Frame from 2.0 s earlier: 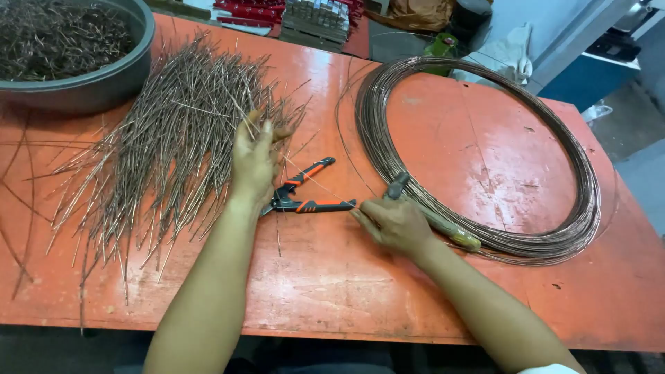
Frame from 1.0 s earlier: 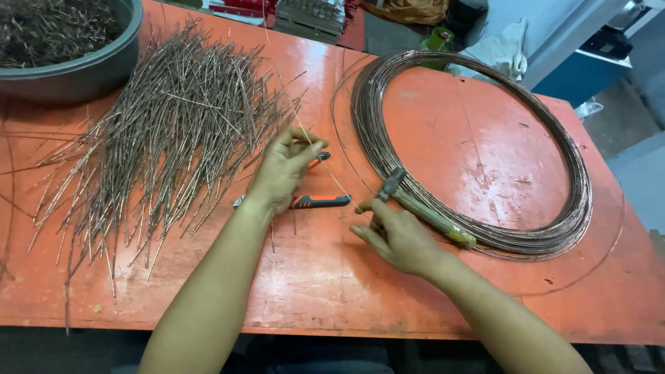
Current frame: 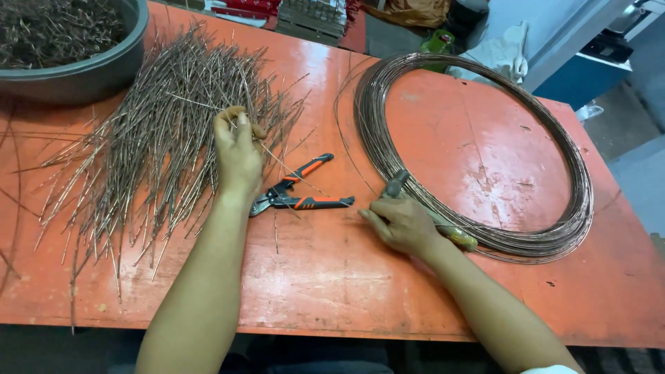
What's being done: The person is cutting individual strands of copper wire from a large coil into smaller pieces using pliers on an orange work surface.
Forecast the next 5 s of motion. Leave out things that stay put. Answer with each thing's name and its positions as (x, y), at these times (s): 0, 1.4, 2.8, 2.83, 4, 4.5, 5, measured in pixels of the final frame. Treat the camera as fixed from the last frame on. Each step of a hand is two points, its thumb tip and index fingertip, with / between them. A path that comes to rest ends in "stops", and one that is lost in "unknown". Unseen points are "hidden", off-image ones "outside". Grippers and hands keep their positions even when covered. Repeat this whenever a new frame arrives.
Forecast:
long copper wire strand from the coil: (296, 176) (288, 181) (268, 190) (269, 189) (253, 182) (235, 185) (239, 193)
short straight copper wire piece: (248, 96) (247, 98) (217, 105) (219, 106) (215, 64) (185, 48) (182, 91)
left hand: (238, 117)/(238, 110) (232, 117)/(241, 112) (207, 110)/(212, 105) (212, 111)/(217, 106) (217, 72)/(223, 71) (188, 50)/(193, 54) (185, 91)/(183, 92)
right hand: (365, 212)/(379, 221) (359, 232)/(360, 226) (325, 245)/(330, 238) (319, 238)/(323, 233) (275, 221)/(274, 219) (274, 228)/(273, 217) (273, 230)/(273, 223)

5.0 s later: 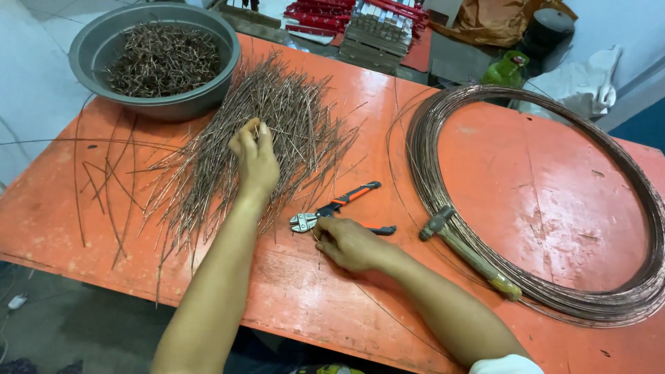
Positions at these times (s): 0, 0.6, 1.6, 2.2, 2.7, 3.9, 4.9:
orange and black cutting pliers: (331, 210) (331, 210) (331, 210) (331, 210) (329, 211) (322, 169) (323, 193)
long copper wire strand from the coil: (293, 210) (289, 214) (283, 211) (284, 212) (287, 229) (294, 239) (296, 246)
short straight copper wire piece: (260, 123) (250, 131) (251, 108) (250, 97) (251, 100) (271, 95) (277, 95)
left hand: (262, 124)/(260, 121) (250, 141)/(258, 133) (244, 84)/(247, 85) (248, 74)/(252, 73) (251, 74)/(255, 73) (269, 72)/(273, 64) (275, 67)/(281, 64)
right hand: (317, 245)/(318, 238) (317, 246)/(318, 240) (315, 262)/(317, 255) (317, 264)/(322, 259) (342, 230)/(346, 218) (327, 196)/(325, 187) (347, 207)/(341, 201)

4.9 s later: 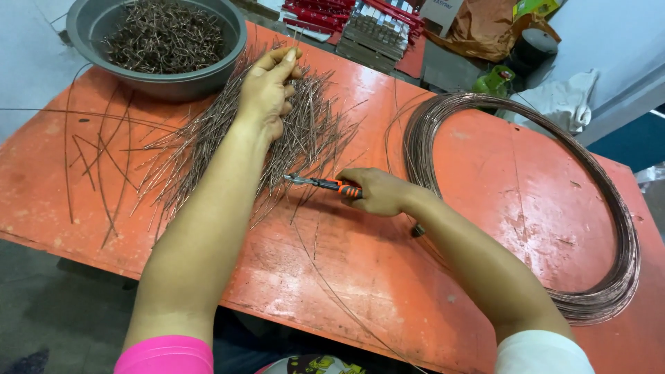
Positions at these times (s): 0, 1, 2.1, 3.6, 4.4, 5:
orange and black cutting pliers: (326, 185) (317, 184) (333, 149) (330, 182) (323, 195) (323, 178)
long copper wire strand from the coil: (299, 235) (295, 233) (321, 228) (302, 220) (305, 230) (311, 223)
short straight copper wire piece: (291, 83) (295, 83) (301, 201) (269, 164) (273, 132) (234, 118)
left hand: (292, 55)/(297, 53) (298, 59)/(302, 57) (300, 158)/(302, 157) (253, 107)/(258, 106) (267, 77)/(271, 77) (226, 80)/(229, 80)
right hand: (350, 200)/(344, 194) (335, 204)/(341, 196) (341, 177)/(337, 163) (344, 199)/(335, 185) (343, 211)/(328, 197) (338, 199)/(335, 186)

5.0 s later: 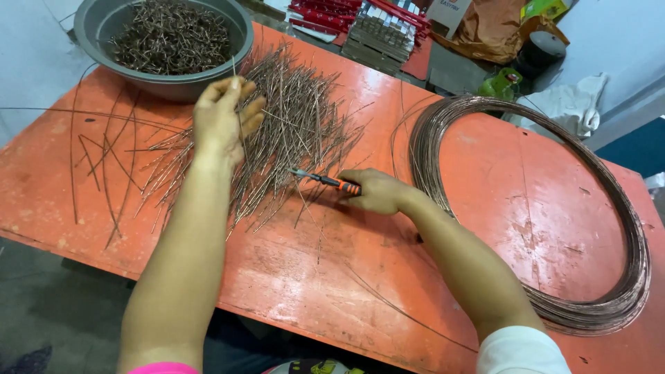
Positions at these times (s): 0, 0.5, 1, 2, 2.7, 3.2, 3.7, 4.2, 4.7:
orange and black cutting pliers: (327, 181) (328, 155) (324, 156) (322, 156) (327, 197) (324, 200) (323, 198) (321, 193) (328, 168)
long copper wire strand from the coil: (315, 226) (315, 220) (297, 246) (296, 248) (303, 243) (305, 240) (302, 241) (302, 239) (322, 229)
short straight copper wire piece: (239, 119) (295, 206) (289, 210) (287, 212) (263, 125) (271, 121) (283, 119) (292, 112) (262, 157)
left hand: (232, 82)/(235, 82) (298, 158)/(300, 158) (285, 157)/(289, 156) (283, 161)/(289, 160) (256, 81)/(261, 80) (263, 76)/(268, 76) (281, 73)/(286, 73) (295, 65)/(299, 63) (263, 121)/(266, 120)
right hand: (342, 203)/(340, 189) (334, 181)/(333, 168) (332, 180)/(328, 169) (330, 181)/(338, 178) (345, 213)/(331, 199) (342, 216)/(328, 200) (341, 216)/(330, 199) (337, 211)/(335, 204) (341, 194)/(336, 180)

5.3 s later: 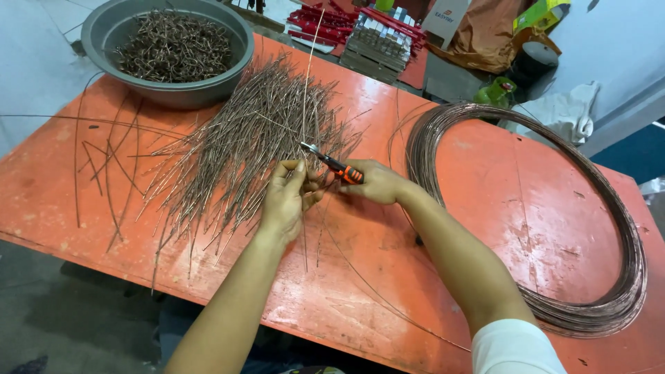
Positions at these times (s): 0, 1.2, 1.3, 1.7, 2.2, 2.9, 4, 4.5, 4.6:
orange and black cutting pliers: (332, 164) (329, 166) (326, 165) (323, 166) (321, 167) (326, 197) (323, 210) (319, 199) (322, 192)
long copper wire strand from the coil: (327, 235) (317, 248) (319, 246) (318, 249) (315, 253) (307, 247) (307, 256) (308, 249) (316, 252)
short straight copper wire piece: (303, 213) (306, 219) (307, 220) (307, 221) (304, 223) (259, 142) (278, 136) (244, 110) (236, 123)
left hand: (301, 163)/(302, 166) (295, 165)/(297, 167) (293, 165)/(296, 167) (289, 171)/(292, 170) (288, 173)/(291, 173) (250, 104)/(255, 105) (276, 92)/(280, 93) (240, 75)/(244, 75) (230, 86)/(235, 87)
right hand: (341, 192)/(337, 178) (335, 187)/(331, 178) (334, 187)/(331, 178) (332, 187)/(330, 182) (331, 190)/(332, 184) (346, 214)/(331, 201) (344, 222)/(342, 215) (345, 214)/(340, 209) (345, 210)/(340, 203)

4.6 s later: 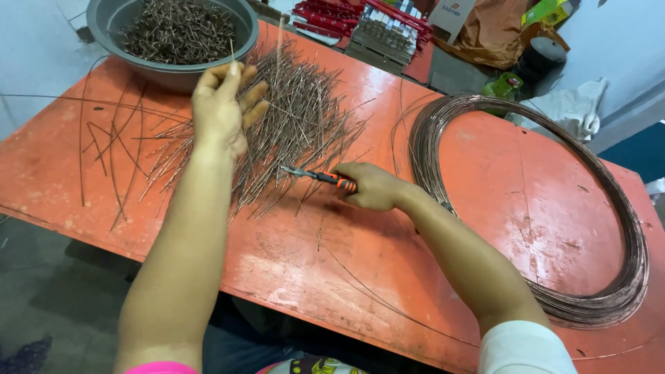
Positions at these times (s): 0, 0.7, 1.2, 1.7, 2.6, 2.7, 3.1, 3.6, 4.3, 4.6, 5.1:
orange and black cutting pliers: (324, 178) (329, 148) (327, 154) (321, 164) (323, 190) (322, 190) (321, 190) (317, 183) (335, 149) (329, 154) (330, 155)
long copper wire strand from the coil: (317, 237) (317, 239) (307, 240) (298, 242) (307, 234) (308, 234) (304, 235) (306, 234) (325, 227) (312, 239) (310, 239)
short straight copper wire piece: (239, 104) (295, 202) (294, 207) (279, 198) (265, 116) (268, 115) (278, 113) (273, 89) (296, 201) (298, 203) (298, 206)
left hand: (234, 66)/(239, 67) (291, 149)/(294, 151) (289, 153)/(294, 154) (266, 143)/(273, 143) (260, 68)/(267, 71) (263, 68)/(270, 69) (279, 63)/(282, 66) (271, 41)/(274, 45) (297, 152)/(298, 155) (290, 152)/(293, 155) (291, 154)/(294, 156)
right hand: (347, 196)/(342, 189) (339, 175)/(336, 160) (339, 178)/(333, 169) (334, 185)/(333, 179) (340, 206)/(335, 194) (341, 206)/(334, 193) (346, 210)/(338, 203) (341, 201)/(335, 193) (343, 177)/(338, 159) (338, 177)/(334, 164) (335, 178)/(332, 165)

